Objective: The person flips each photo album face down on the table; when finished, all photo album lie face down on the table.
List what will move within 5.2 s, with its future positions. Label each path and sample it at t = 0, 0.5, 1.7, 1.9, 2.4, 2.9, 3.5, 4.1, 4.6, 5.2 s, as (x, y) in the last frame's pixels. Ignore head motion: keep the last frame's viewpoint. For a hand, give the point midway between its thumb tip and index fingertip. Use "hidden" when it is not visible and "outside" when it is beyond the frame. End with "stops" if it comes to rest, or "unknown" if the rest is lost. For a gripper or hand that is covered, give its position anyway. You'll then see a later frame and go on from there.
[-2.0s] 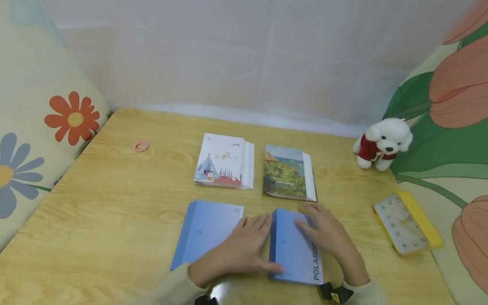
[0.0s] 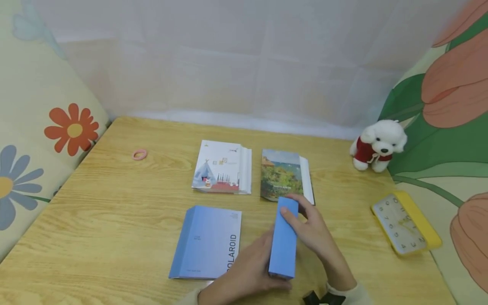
blue Polaroid photo album: (207, 242) (207, 242) (207, 242) (207, 242) (210, 243) (209, 235) (219, 233) (221, 235) (220, 234) (218, 238)
left hand: (269, 248) (269, 251) (201, 233) (184, 243) (180, 245) (189, 238) (211, 244) (215, 247) (198, 242) (204, 239)
right hand: (267, 200) (282, 207) (226, 193) (210, 202) (207, 210) (200, 197) (206, 194) (206, 194) (215, 195) (226, 190)

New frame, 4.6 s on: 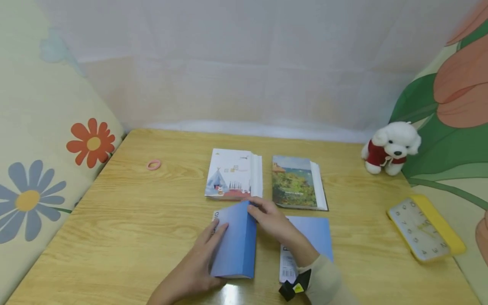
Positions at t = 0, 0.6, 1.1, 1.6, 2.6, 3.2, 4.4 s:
green landscape photo album: (299, 183) (299, 183) (299, 183) (298, 182) (297, 165) (300, 165) (295, 180)
left hand: (212, 249) (219, 246) (265, 184) (266, 186) (287, 167) (290, 177) (274, 189)
right hand: (228, 201) (238, 197) (288, 153) (288, 159) (281, 139) (283, 140) (291, 170)

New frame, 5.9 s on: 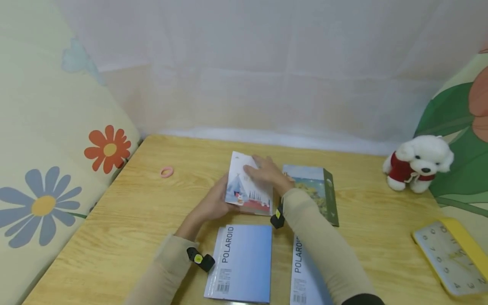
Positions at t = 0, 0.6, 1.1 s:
left hand: (224, 188) (228, 178) (232, 183)
right hand: (234, 159) (232, 147) (239, 149)

